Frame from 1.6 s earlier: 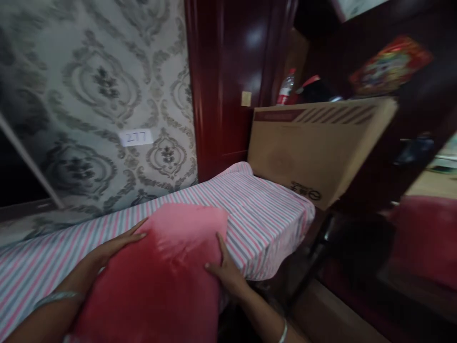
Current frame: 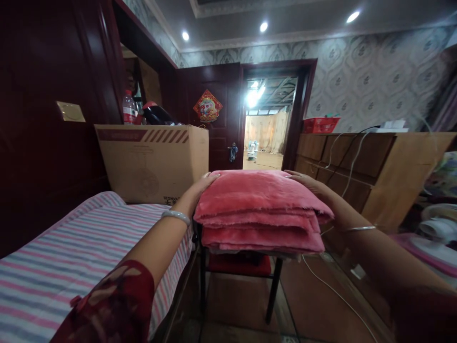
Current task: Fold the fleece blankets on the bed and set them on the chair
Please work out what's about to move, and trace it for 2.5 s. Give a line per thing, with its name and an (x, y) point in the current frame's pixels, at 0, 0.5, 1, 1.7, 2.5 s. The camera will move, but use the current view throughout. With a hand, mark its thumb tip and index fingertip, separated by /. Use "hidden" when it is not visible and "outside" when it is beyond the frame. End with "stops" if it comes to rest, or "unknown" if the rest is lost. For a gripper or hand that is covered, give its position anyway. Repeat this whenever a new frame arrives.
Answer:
folded pink fleece blanket: (257, 198) (259, 197) (258, 198) (262, 213) hidden
right hand: (283, 178)/(278, 172) (288, 179)/(282, 174) (291, 173)/(285, 177) (220, 222)/(207, 208) unknown

